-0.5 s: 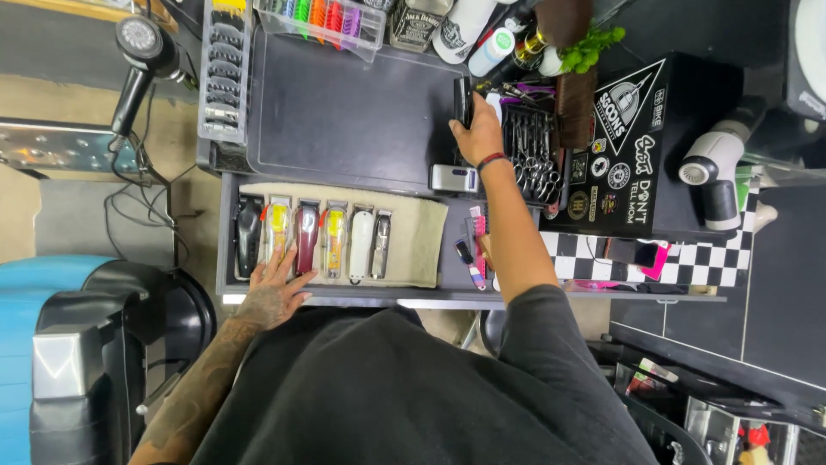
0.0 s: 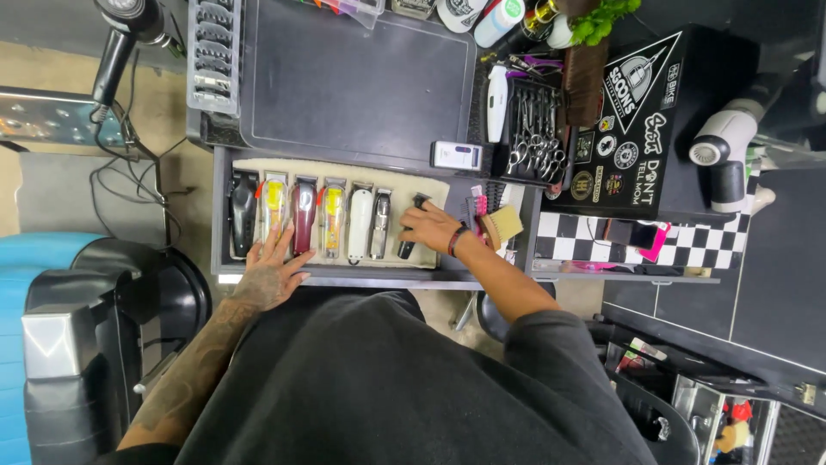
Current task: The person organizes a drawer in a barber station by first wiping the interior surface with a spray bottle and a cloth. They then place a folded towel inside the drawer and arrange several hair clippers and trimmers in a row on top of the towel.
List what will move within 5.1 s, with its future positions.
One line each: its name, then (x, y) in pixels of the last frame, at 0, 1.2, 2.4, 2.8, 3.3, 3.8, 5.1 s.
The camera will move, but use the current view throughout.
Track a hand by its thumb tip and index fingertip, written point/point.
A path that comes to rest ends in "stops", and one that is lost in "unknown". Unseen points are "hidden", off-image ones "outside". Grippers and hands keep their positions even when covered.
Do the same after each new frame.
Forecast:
slim white hair trimmer: (497, 102) (497, 102) (449, 193) (417, 224) stops
right hand: (406, 230)/(404, 236) (391, 229)/(409, 211) (443, 195)/(462, 153) (408, 234)/(430, 206) (407, 235)/(431, 208) (414, 250)/(435, 229) (368, 246)/(387, 207)

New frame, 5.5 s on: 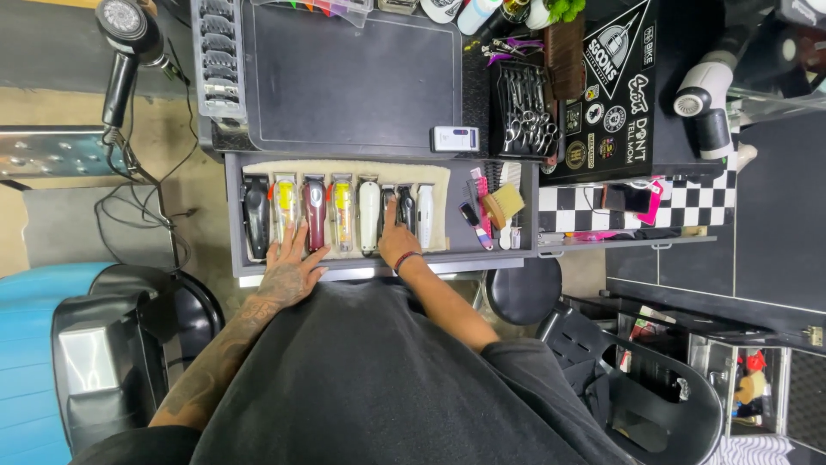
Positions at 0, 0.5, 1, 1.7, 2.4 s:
left hand: (325, 269)/(328, 247) (325, 269)/(329, 248) (326, 268)/(330, 246) (326, 268)/(329, 247) (373, 287)/(363, 276)
right hand: (382, 239)/(392, 200) (418, 240)/(435, 220) (416, 225)/(431, 211) (457, 257)/(457, 247) (490, 209)/(491, 195)

